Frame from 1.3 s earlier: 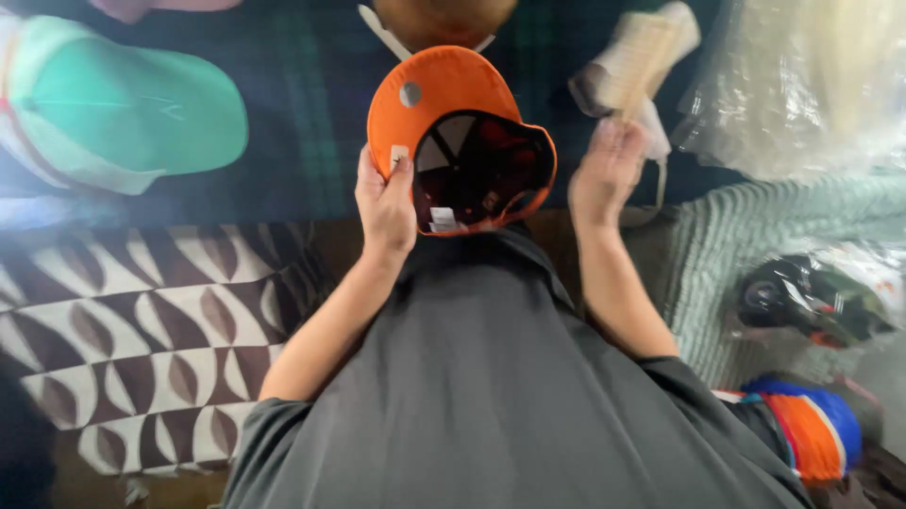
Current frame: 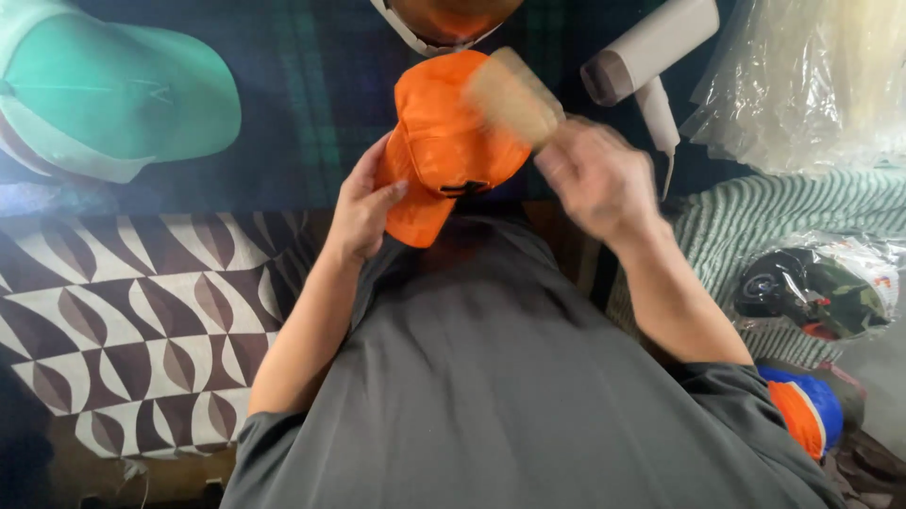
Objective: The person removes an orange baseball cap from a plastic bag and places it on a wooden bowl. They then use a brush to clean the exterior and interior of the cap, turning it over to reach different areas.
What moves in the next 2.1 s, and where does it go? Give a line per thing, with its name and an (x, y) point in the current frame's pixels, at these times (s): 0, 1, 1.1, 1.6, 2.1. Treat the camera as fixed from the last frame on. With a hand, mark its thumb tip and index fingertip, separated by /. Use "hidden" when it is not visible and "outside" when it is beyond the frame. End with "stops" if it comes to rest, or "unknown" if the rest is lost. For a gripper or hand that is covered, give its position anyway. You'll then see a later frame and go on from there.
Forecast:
orange baseball cap: (450, 141) (430, 156) (440, 168) (474, 150) (468, 142)
wooden brush: (518, 102) (565, 72) (574, 74) (574, 74) hidden
left hand: (406, 184)/(394, 136) (369, 181)/(376, 150) (368, 178)/(378, 153) (374, 181)/(394, 181) (408, 184)/(388, 140)
right hand: (552, 143)/(563, 150) (554, 139)/(588, 97) (533, 171)/(557, 110) (546, 145)/(512, 136) (500, 54)/(500, 38)

